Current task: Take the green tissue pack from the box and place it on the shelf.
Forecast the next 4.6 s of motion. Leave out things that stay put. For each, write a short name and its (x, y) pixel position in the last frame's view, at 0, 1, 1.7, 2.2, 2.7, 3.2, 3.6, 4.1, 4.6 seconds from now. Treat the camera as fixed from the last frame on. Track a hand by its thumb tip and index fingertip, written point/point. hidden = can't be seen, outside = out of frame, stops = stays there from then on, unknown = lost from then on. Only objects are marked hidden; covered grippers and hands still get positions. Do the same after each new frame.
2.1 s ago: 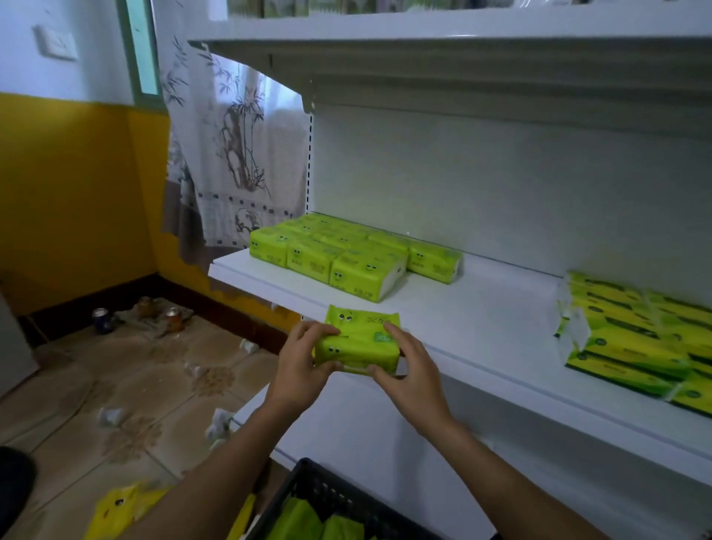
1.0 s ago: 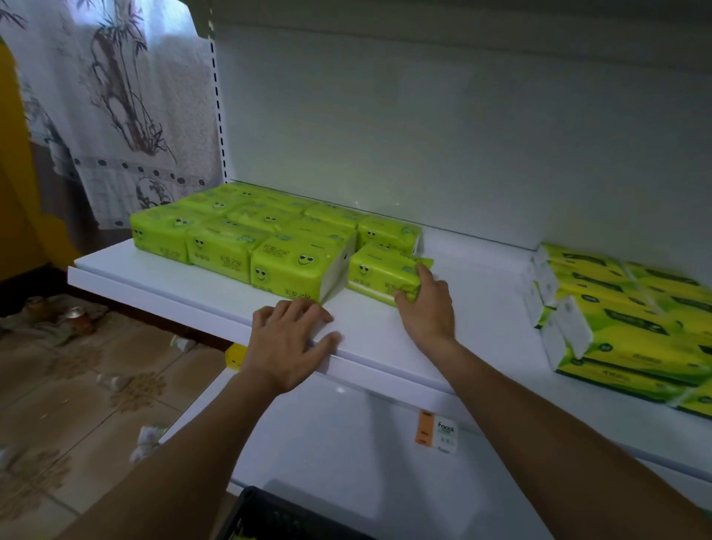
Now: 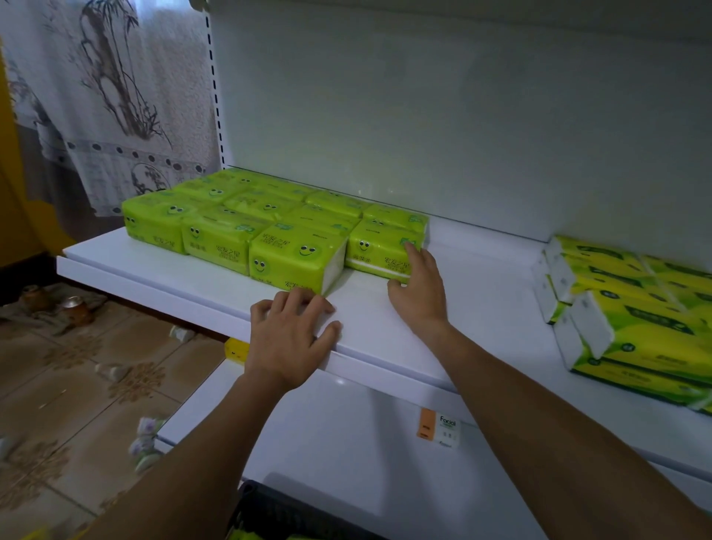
green tissue pack: hidden outside outside outside (328, 457) (368, 325) (377, 312) (368, 284) (380, 271)
left hand: (334, 322)/(328, 315) outside outside outside (317, 520)/(263, 439) (330, 387)/(316, 307) (354, 385)/(342, 315) (341, 364)/(333, 315) (342, 371)/(333, 318)
right hand: (393, 281)/(407, 241) outside outside outside (340, 490)/(369, 397) (405, 365)/(415, 302) (406, 338)/(411, 292) (395, 317)/(394, 284) (394, 331)/(384, 302)

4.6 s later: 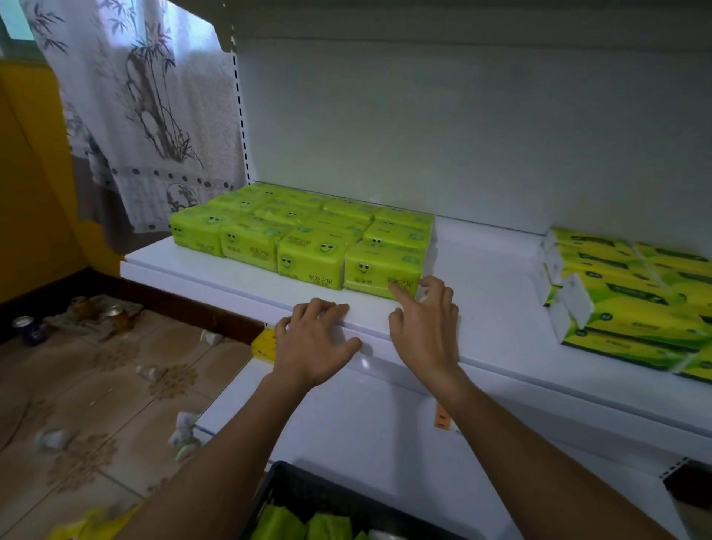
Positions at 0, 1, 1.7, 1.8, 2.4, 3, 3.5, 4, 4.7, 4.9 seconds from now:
green tissue pack: (278, 523) (257, 539) (285, 525) (278, 514) (167, 334) (249, 186) (271, 179) stops
left hand: (359, 340)/(350, 302) outside outside (270, 522)/(259, 525) (164, 359)/(123, 341) (217, 243)/(199, 221) (219, 260)/(204, 232) (219, 259)/(199, 227) (225, 258)/(207, 232) (219, 268)/(209, 253)
right hand: (403, 310)/(394, 287) outside/(280, 536) (277, 517)/(278, 493) (272, 501)/(271, 476) (164, 372)/(181, 311) (259, 204)/(265, 176) (280, 189)/(281, 172) (273, 188)/(289, 169) (273, 198)/(283, 173) (259, 215)/(274, 181)

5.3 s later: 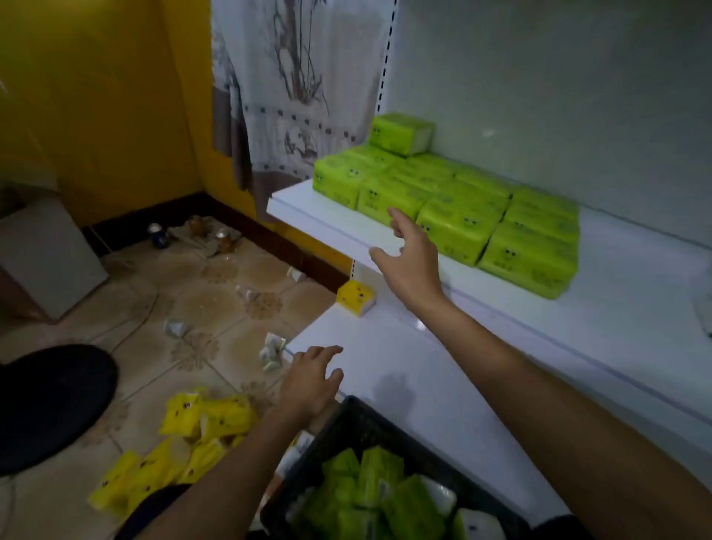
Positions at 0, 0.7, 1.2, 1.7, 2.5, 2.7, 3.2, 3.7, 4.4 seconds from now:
green tissue pack: (413, 510) (406, 498) (412, 509) (389, 482) (321, 272) (336, 209) (397, 153) (385, 137) (380, 128)
left hand: (342, 365)/(341, 344) (367, 509)/(360, 498) (399, 515)/(382, 478) (377, 485)/(363, 461) (310, 279)/(292, 246) (325, 220)/(302, 189) (346, 214)/(346, 201) (350, 211)/(351, 207) (349, 211)/(352, 206)
right hand: (372, 249)/(388, 207) (401, 525)/(407, 505) (410, 516)/(412, 524) (394, 502)/(402, 482) (341, 288)/(345, 262) (357, 228)/(363, 202) (419, 171)/(424, 152) (398, 153)/(404, 133) (394, 163)/(405, 121)

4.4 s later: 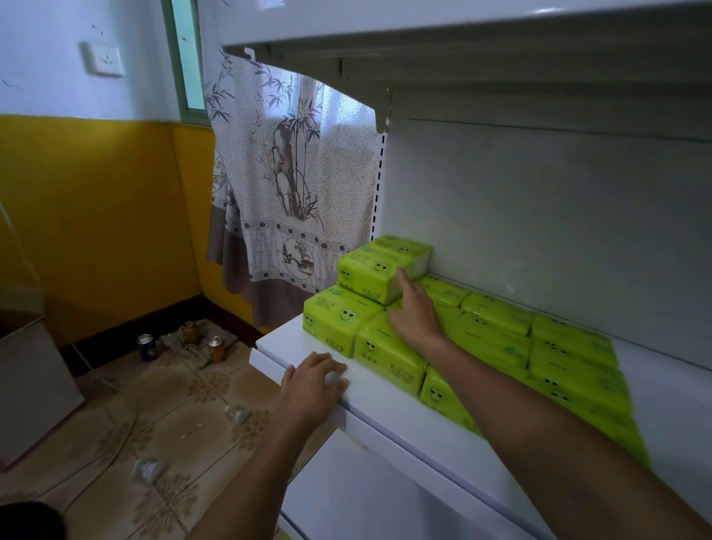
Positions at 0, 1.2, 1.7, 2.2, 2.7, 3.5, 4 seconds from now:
green tissue pack: outside outside outside outside outside (346, 311) (342, 296)
left hand: (343, 371)/(347, 359) outside outside outside outside (315, 384)/(311, 327) (316, 418)/(321, 373)
right hand: (392, 311)/(400, 264) outside outside outside outside/(392, 531) (360, 346)/(383, 293) (348, 318)/(375, 283)

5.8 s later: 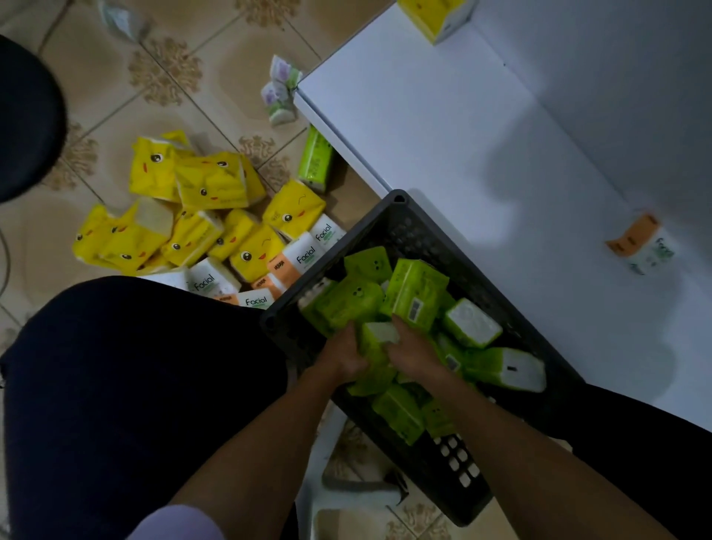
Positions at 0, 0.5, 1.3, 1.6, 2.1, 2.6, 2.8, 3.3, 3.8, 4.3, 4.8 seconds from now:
green tissue pack: (375, 356) (401, 349) hidden hidden hidden hidden hidden hidden hidden hidden hidden
left hand: (383, 357)/(360, 325) (381, 356)/(391, 321) unknown
right hand: (384, 340)/(394, 313) (394, 354)/(422, 305) unknown

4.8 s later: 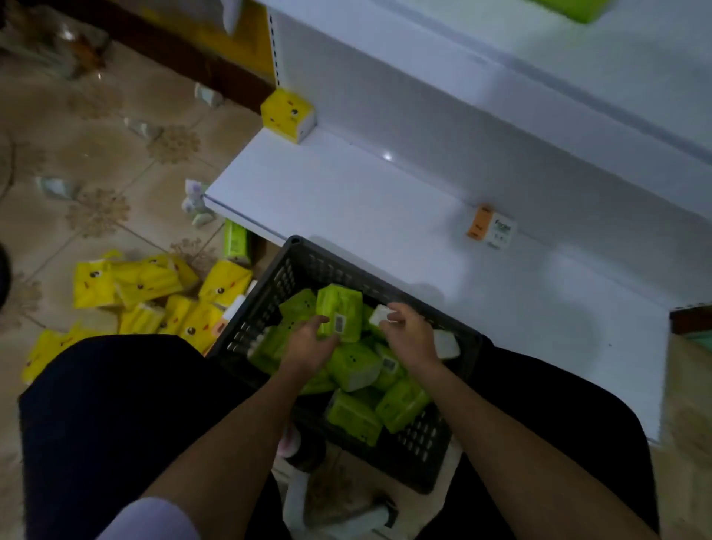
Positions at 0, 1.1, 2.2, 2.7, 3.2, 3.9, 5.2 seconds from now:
green tissue pack: (339, 312) (347, 317) (310, 229) (288, 39) outside outside outside
left hand: (337, 335)/(326, 320) (344, 357)/(333, 317) (319, 300)/(230, 185) (270, 134)/outside outside outside (346, 330)/(342, 303)
right hand: (381, 321)/(386, 304) (361, 327)/(376, 315) (336, 246)/(315, 256) outside outside outside (401, 265)/(407, 238)

